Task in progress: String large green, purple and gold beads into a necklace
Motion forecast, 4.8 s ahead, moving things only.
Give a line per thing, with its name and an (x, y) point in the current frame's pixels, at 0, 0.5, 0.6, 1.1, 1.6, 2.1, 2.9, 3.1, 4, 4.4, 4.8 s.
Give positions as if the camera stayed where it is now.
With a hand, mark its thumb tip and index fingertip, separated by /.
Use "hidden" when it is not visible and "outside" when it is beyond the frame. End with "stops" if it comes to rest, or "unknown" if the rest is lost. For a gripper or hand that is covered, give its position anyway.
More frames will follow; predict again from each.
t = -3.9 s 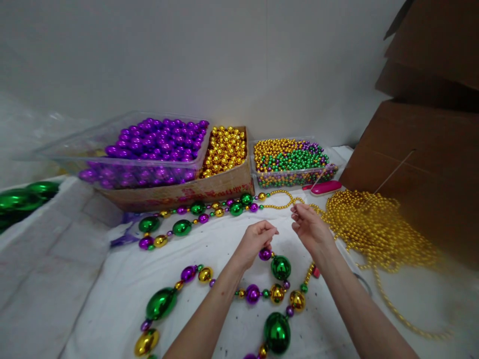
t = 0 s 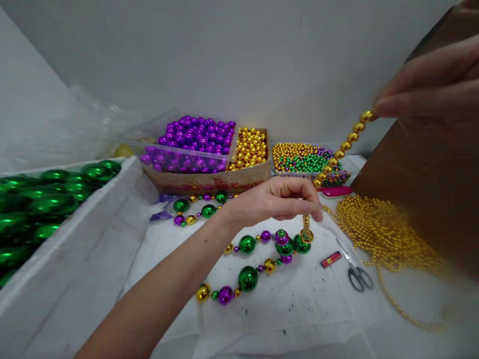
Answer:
large green, purple and gold bead necklace: (262, 257) (261, 276) (264, 276) (275, 286) (270, 278) (283, 269) (271, 269) (274, 274) (284, 264) (277, 264) (272, 266)
left hand: (321, 213)/(318, 218) (306, 251)/(301, 256) (300, 243)/(293, 247) (273, 213)/(267, 218) (285, 210)/(278, 214) (326, 229)/(320, 236) (280, 229)/(277, 239) (271, 218)/(265, 228) (311, 220)/(304, 225) (303, 225)/(294, 228) (295, 229)/(286, 232)

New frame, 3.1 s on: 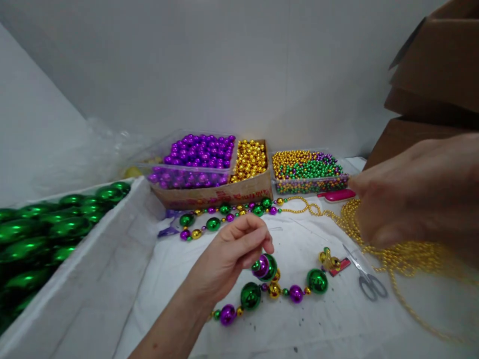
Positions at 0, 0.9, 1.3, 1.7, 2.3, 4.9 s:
large green, purple and gold bead necklace: (269, 284) (287, 274) (281, 275) (276, 277) (280, 279) (257, 283)
black-handled scissors: (367, 278) (367, 278) (359, 272) (376, 274) (340, 269) (364, 287)
left hand: (268, 229)/(264, 239) (312, 227)/(305, 233) (305, 233)/(297, 237) (297, 237)/(288, 241) (297, 241)/(289, 246) (290, 248)/(293, 255)
right hand: (375, 230)/(388, 244) (356, 219)/(346, 213) (375, 286)/(361, 269) (387, 292)/(377, 274) (350, 267)/(326, 270) unknown

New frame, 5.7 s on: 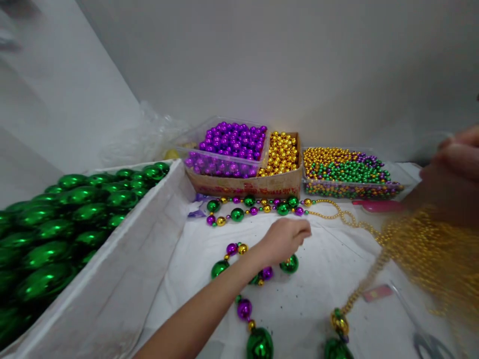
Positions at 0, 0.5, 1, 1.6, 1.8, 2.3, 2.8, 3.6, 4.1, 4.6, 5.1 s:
large green, purple and gold bead necklace: (273, 294) (278, 274) (289, 275) (280, 301) (280, 302) (282, 294) (280, 293) (289, 302) (282, 296) (293, 266) (308, 275)
left hand: (308, 237)/(309, 246) (310, 137)/(310, 143) (320, 161)/(319, 167) (334, 276)/(339, 281) (330, 277)/(333, 287) (324, 259)/(324, 270) (329, 264)/(326, 276) (238, 290)/(222, 267) (239, 284)/(226, 262) (256, 261)/(250, 244) (342, 235)/(334, 240)

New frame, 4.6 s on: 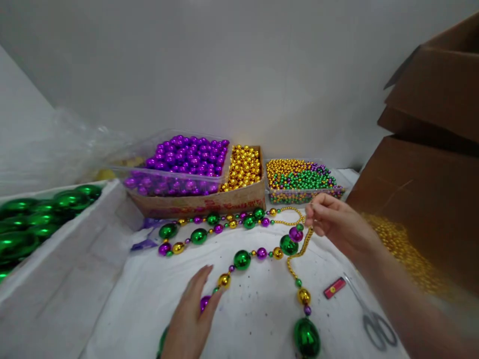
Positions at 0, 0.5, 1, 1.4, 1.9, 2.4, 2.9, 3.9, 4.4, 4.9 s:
large green, purple and gold bead necklace: (251, 289) (266, 294) (253, 322) (251, 332) (245, 333) (241, 337) (241, 337) (240, 341) (243, 341) (244, 337)
left hand: (218, 290)/(212, 271) (297, 245)/(291, 250) (260, 253)/(253, 257) (277, 263)/(271, 268) (277, 280)/(272, 284) (278, 288)/(274, 296) (281, 299)/(283, 289) (278, 289)/(273, 297) (277, 292)/(279, 288) (289, 303)/(292, 302)
right hand: (314, 206)/(316, 209) (314, 216)/(317, 222) (304, 225)/(308, 230) (277, 266)/(280, 273) (281, 275)/(279, 276) (280, 295)/(286, 303) (286, 290)/(291, 293) (289, 311)/(279, 317) (288, 307)/(293, 312) (289, 301)/(295, 305)

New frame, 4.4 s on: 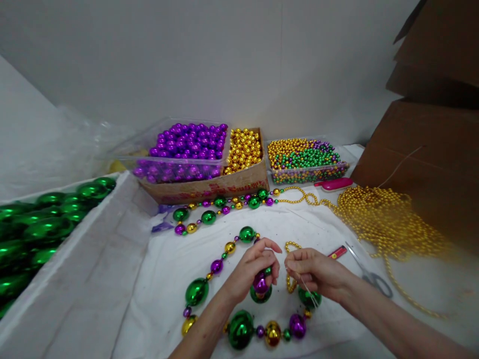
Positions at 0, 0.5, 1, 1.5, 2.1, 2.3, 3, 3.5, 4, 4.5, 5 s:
left hand: (277, 256)/(279, 253) (288, 264)/(291, 263) (288, 267)/(285, 269) (286, 259)/(281, 273) (281, 252)/(277, 262) (280, 250)/(279, 261) (275, 267)/(270, 280) (266, 279)/(276, 288) (263, 260)/(269, 265) (254, 249)/(255, 264) (286, 291)/(288, 313)
right hand: (286, 267)/(292, 271) (288, 262)/(294, 266) (285, 261)/(290, 267) (285, 264)/(288, 268) (295, 260)/(292, 269) (290, 271)/(290, 279) (276, 272)/(272, 275) (276, 268)/(278, 277) (287, 247)/(290, 256) (325, 233)/(329, 241) (313, 268)/(318, 284)

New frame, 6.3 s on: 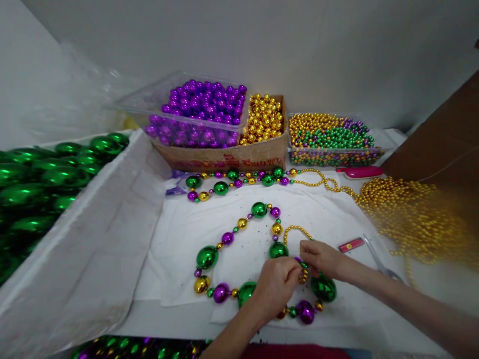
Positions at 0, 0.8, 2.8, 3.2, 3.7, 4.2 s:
large green, purple and gold bead necklace: (260, 264) (264, 261) (249, 245) (238, 242) (261, 243) (267, 253)
left hand: (298, 269)/(298, 284) (337, 218)/(338, 227) (279, 166)/(278, 178) (248, 190)/(251, 195) (275, 217)/(272, 230) (291, 244)/(288, 256)
right hand: (304, 258)/(307, 263) (355, 212)/(347, 216) (306, 160)/(301, 170) (269, 179)/(270, 189) (300, 211)/(299, 219) (316, 239)/(314, 249)

